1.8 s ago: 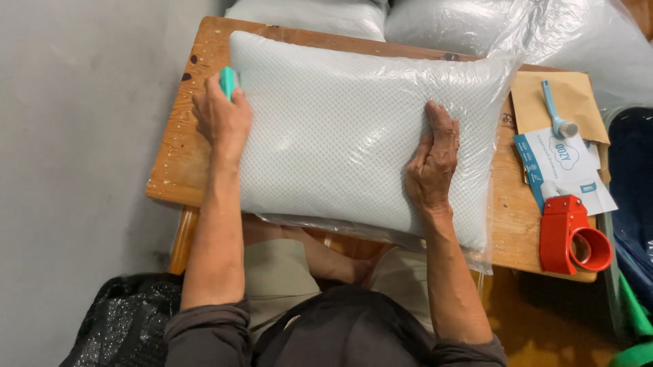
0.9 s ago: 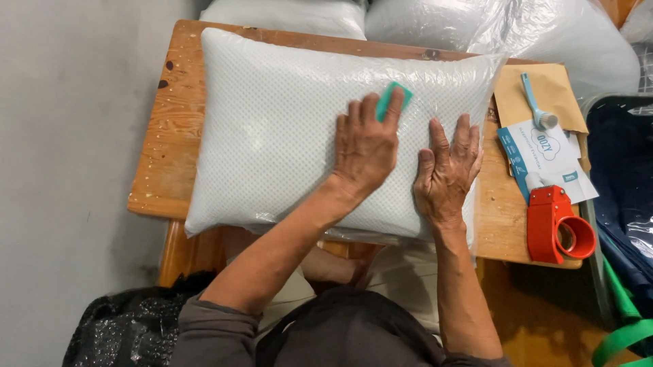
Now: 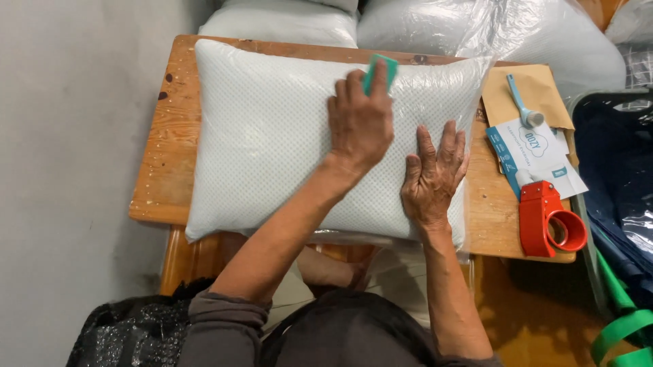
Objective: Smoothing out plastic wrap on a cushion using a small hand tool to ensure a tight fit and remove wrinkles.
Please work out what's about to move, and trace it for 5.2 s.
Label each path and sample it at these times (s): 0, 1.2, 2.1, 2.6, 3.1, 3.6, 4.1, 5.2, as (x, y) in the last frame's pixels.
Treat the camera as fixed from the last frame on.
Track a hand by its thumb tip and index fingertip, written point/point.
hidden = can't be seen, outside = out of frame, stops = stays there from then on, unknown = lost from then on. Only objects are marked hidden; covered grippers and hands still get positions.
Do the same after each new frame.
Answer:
teal hand brush: (377, 79) (264, 48) (213, 43) (207, 55) (199, 77) (204, 33) hidden (200, 105)
left hand: (390, 100)/(379, 59) (270, 58)/(268, 60) (210, 59)/(210, 56) (205, 66)/(202, 39) (205, 91)/(190, 57) (202, 38)/(196, 25) (337, 67)/(341, 71) (208, 112)/(193, 79)

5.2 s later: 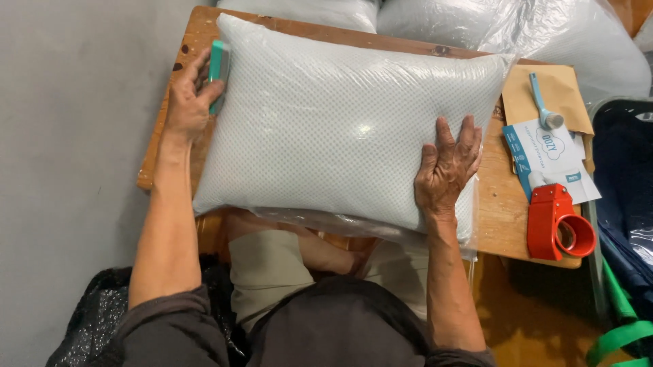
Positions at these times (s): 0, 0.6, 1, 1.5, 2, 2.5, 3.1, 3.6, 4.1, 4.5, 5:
white cushion in clear plastic wrap: (350, 133) (350, 133) (350, 133) (350, 133) (352, 133) (351, 131) (346, 133) (353, 214) (337, 116) (336, 131) (338, 132)
teal hand brush: (217, 74) (206, 213) (333, 254) (403, 255) (415, 228) (272, 222) (515, 221) outside (477, 144) (480, 167) (349, 94)
left hand: (224, 82)/(212, 48) (220, 227)/(193, 201) (333, 267)/(318, 228) (267, 220)/(227, 197) (204, 200)/(210, 183) (227, 211)/(213, 195) (242, 242)/(211, 189) (139, 177)/(120, 162) (246, 133)/(222, 102) (244, 157)/(215, 121) (341, 151)/(334, 78)
right hand: (429, 144)/(440, 119) (429, 145)/(444, 119) (335, 276)/(321, 238) (402, 276)/(402, 239) (392, 234)/(433, 221) (277, 234)/(286, 218) (514, 222)/(511, 224) (623, 300)/(607, 295) (471, 144)/(479, 149) (465, 174)/(487, 178) (341, 114)/(338, 79)

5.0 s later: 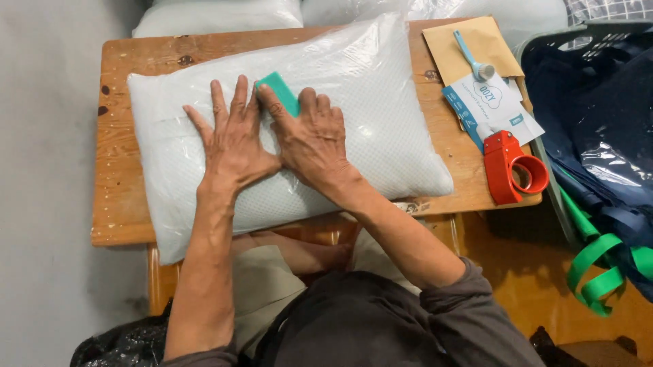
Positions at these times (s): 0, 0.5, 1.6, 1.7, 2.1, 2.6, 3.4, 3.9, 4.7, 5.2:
teal hand brush: (280, 97) (402, 80) (350, 63) (375, 61) (414, 77) (258, 71) (289, 49) (284, 50) (329, 71) (409, 58)
left hand: (289, 155)/(260, 84) (313, 164)/(263, 84) (300, 144)/(240, 79) (301, 143)/(241, 79) (298, 146)/(243, 79) (295, 154)/(243, 89) (301, 158)/(239, 94) (302, 161)/(238, 97) (302, 160)/(239, 95) (300, 153)/(241, 90)
right hand: (278, 119)/(263, 85) (393, 91)/(412, 65) (345, 78)/(350, 55) (375, 75)/(383, 51) (413, 86)/(416, 78) (267, 95)/(259, 79) (290, 45)/(302, 61) (300, 55)/(284, 53) (341, 85)/(331, 66) (412, 81)/(410, 43)

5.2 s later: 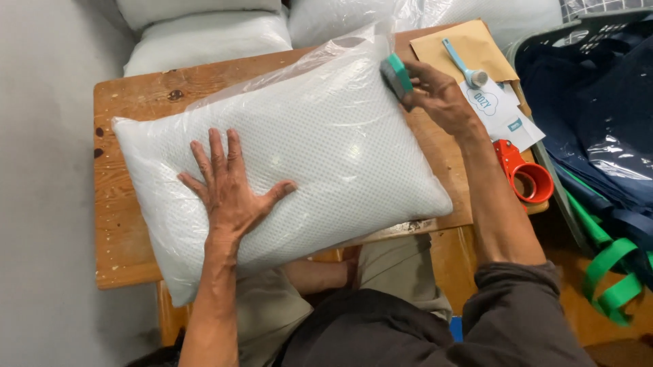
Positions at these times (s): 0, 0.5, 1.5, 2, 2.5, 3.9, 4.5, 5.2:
teal hand brush: (397, 77) (431, 208) (405, 129) (356, 154) (381, 154) (432, 166) (431, 168) (427, 179)
left hand: (293, 185)/(229, 128) (281, 177)/(224, 126) (274, 172)/(227, 127) (274, 227)/(237, 138) (280, 211)/(242, 152) (277, 199)/(242, 146) (328, 171)/(326, 170) (296, 182)/(303, 160)
right hand: (402, 100)/(396, 62) (437, 234)/(447, 183) (403, 136)/(408, 125) (352, 169)/(366, 135) (373, 167)/(379, 132) (423, 176)/(438, 148) (426, 175)/(443, 150) (411, 189)/(440, 159)

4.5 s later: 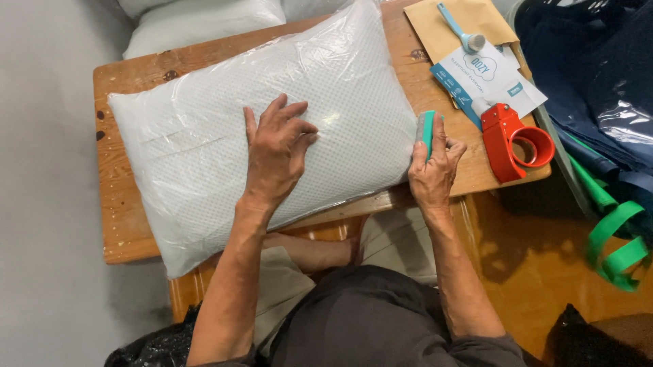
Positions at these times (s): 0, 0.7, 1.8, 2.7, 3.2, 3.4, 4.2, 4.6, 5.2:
teal hand brush: (426, 135) (416, 140) (400, 96) (355, 159) (268, 223) (319, 185) (380, 135) (428, 143) (285, 213)
left hand: (317, 136)/(315, 135) (285, 147)/(289, 123) (273, 182)/(241, 130) (272, 195)/(233, 124) (277, 198)/(234, 123) (278, 195)/(234, 122) (279, 199)/(235, 127) (283, 201)/(239, 130) (262, 178)/(235, 121)
right hand: (421, 143)/(437, 116) (402, 152)/(428, 118) (397, 108)/(405, 73) (348, 172)/(351, 138) (268, 228)/(255, 226) (318, 195)/(310, 178) (370, 152)/(387, 112) (423, 154)/(441, 126) (266, 235)/(289, 207)

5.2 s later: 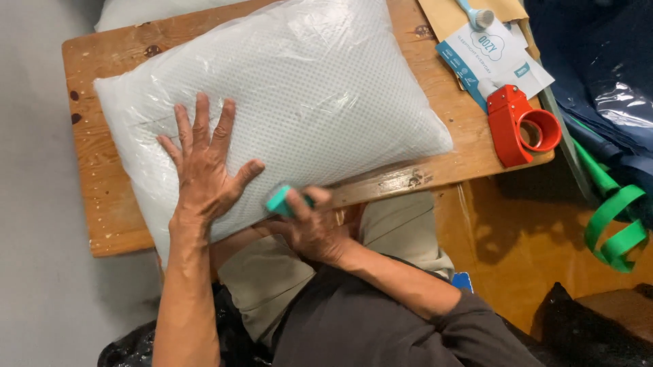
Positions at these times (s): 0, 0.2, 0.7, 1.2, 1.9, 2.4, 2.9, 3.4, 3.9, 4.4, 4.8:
teal hand brush: (287, 202) (257, 231) (263, 131) (275, 84) (218, 126) (211, 154) (265, 124) (166, 166) (233, 170) (304, 175) (151, 240)
left hand: (262, 165)/(230, 102) (238, 152)/(221, 101) (290, 135)/(241, 107) (297, 97)/(268, 57) (233, 125)/(183, 97) (222, 155)/(184, 130) (286, 128)/(248, 97) (182, 157)/(126, 147) (244, 168)/(204, 156) (320, 175)/(306, 162) (164, 231)/(119, 237)
right hand: (266, 225)/(292, 196) (265, 247)/(261, 218) (260, 192)/(271, 151) (320, 71)/(312, 39) (322, 76)/(313, 47) (321, 86)/(318, 58) (323, 86)/(321, 58) (322, 82)/(318, 52) (326, 79)/(320, 53) (326, 75)/(320, 50) (322, 74)/(319, 49)

